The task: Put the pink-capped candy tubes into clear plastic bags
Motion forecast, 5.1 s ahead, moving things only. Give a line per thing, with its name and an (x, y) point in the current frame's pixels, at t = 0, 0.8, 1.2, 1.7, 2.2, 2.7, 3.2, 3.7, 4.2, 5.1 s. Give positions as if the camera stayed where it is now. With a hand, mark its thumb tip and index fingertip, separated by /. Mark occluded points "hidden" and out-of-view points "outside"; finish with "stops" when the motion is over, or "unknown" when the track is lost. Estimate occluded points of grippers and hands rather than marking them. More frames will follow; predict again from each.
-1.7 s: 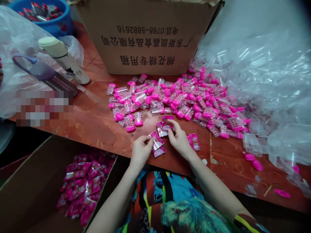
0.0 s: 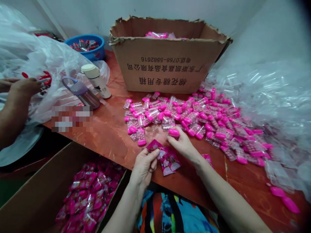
pink-capped candy tube: (173, 134) (205, 154) (210, 152) (197, 156) (196, 160) (194, 160) (193, 158) (195, 161) (196, 164) (199, 166)
pink printed plastic sleeve: (155, 147) (192, 151) (188, 145) (188, 146) (192, 145) (189, 148) (188, 146) (190, 151) (194, 154) (195, 157)
left hand: (162, 150)/(158, 152) (194, 149)/(189, 159) (187, 140)/(181, 150) (190, 143)/(186, 152) (199, 152)/(194, 160) (198, 153)/(197, 162) (198, 154)/(197, 163) (201, 160)/(199, 170) (201, 161)/(201, 172) (205, 164)/(204, 173)
right hand: (166, 138)/(166, 137) (196, 152)/(197, 145) (210, 154)/(207, 153) (199, 157)/(197, 149) (194, 165)/(196, 148) (199, 163)/(193, 150) (197, 163)/(194, 150) (199, 168)/(194, 152) (199, 173)/(196, 154) (205, 174)/(198, 157)

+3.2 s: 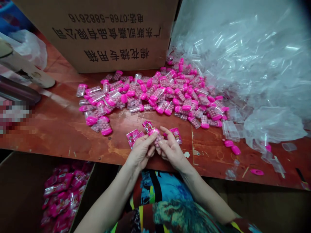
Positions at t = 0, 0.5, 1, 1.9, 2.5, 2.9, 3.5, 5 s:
pink-capped candy tube: (156, 137) (158, 140) (159, 142) (161, 144) (160, 142) (161, 144) (171, 139) (179, 135)
pink printed plastic sleeve: (149, 127) (151, 132) (154, 134) (155, 136) (156, 137) (158, 140) (171, 139) (179, 135)
pink-capped candy tube: (104, 127) (104, 127) (104, 127) (104, 127) (104, 127) (104, 127) (104, 127) (161, 140)
pink printed plastic sleeve: hidden hidden hidden hidden hidden hidden (140, 144) (144, 137)
left hand: (158, 133)/(160, 141) (161, 138)/(161, 147) (161, 139)/(163, 148) (164, 141)/(165, 149) (167, 143)/(166, 151) (164, 143)/(165, 158) (156, 148)/(161, 152) (144, 146)/(142, 138)
right hand: (159, 141)/(158, 129) (161, 145)/(159, 131) (160, 150)/(161, 133) (165, 149)/(162, 135) (164, 149)/(164, 135) (163, 150)/(162, 138) (176, 146)/(177, 135) (150, 142)/(155, 137)

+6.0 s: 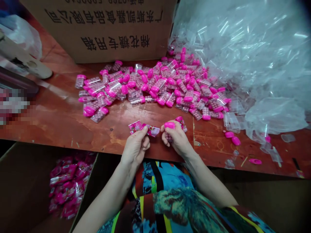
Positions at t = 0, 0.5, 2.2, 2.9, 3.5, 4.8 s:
pink-capped candy tube: (170, 128) (163, 135) (166, 129) hidden hidden hidden
pink printed plastic sleeve: (151, 130) (153, 130) (166, 129) hidden hidden hidden
pink printed plastic sleeve: hidden hidden hidden hidden (144, 134) (84, 131)
right hand: (164, 128)/(167, 125) (160, 136)/(162, 129) (160, 135)/(163, 121) (142, 133)/(138, 131) (148, 136)/(150, 127) (104, 115)/(103, 113)

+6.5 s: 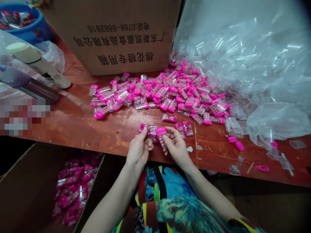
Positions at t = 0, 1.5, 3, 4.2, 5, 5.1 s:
pink printed plastic sleeve: (148, 130) (150, 133) (154, 128) (155, 132) (162, 136) (162, 137)
left hand: (149, 126)/(148, 133) (150, 130)/(148, 139) (165, 136)/(164, 143) (162, 133)/(162, 141) (168, 142)/(163, 157) (169, 141)/(166, 156)
right hand: (163, 136)/(165, 129) (165, 138)/(167, 131) (164, 142)/(163, 130) (166, 141)/(163, 131) (167, 143)/(163, 132) (169, 142)/(164, 134)

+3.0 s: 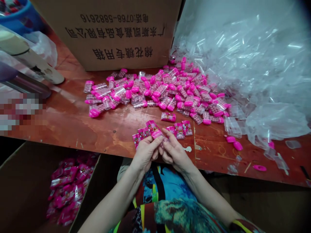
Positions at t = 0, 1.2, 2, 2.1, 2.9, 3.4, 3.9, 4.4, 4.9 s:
pink-capped candy tube: (159, 137) (160, 138) (162, 138) (162, 138) (171, 132) hidden hidden hidden hidden
pink printed plastic sleeve: (153, 128) (153, 132) (160, 136) (161, 137) (171, 132) hidden hidden hidden hidden
pink printed plastic sleeve: hidden hidden hidden hidden (150, 133) (145, 134) (148, 132) (141, 128) (131, 126)
left hand: (164, 136)/(163, 143) (161, 134)/(161, 142) (167, 142)/(162, 159) (168, 142)/(165, 157) (147, 141)/(149, 135) (146, 145)/(146, 137) (155, 130)/(152, 137) (141, 127)/(141, 135) (130, 125)/(129, 134)
right hand: (163, 142)/(161, 130) (164, 141)/(162, 131) (166, 143)/(161, 132) (168, 143)/(163, 134) (173, 140)/(169, 134) (153, 132)/(152, 132) (155, 134)/(153, 130) (150, 127)/(145, 125) (145, 113)/(142, 111)

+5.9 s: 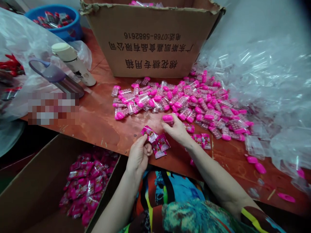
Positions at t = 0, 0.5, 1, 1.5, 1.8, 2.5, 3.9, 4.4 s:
pink-capped candy tube: (168, 120) (185, 132) (185, 143) (185, 144) (185, 147) (186, 145) hidden hidden
pink printed plastic sleeve: (150, 134) (168, 137) (171, 137) (174, 135) (171, 135) (180, 143) hidden hidden
pink printed plastic sleeve: hidden hidden hidden hidden hidden (166, 141) (172, 139) (178, 142)
left hand: (150, 134)/(147, 141) (170, 134)/(166, 141) (172, 133)/(171, 143) (182, 140)/(177, 154) (179, 138)/(173, 153) (190, 151)/(188, 164) (176, 142)/(172, 150) (181, 139)/(178, 147)
right hand: (161, 124)/(162, 122) (176, 133)/(180, 129) (180, 143)/(179, 140) (180, 146)/(179, 137) (184, 150)/(178, 139) (187, 147)/(179, 141) (175, 143)/(177, 135) (184, 142)/(178, 138)

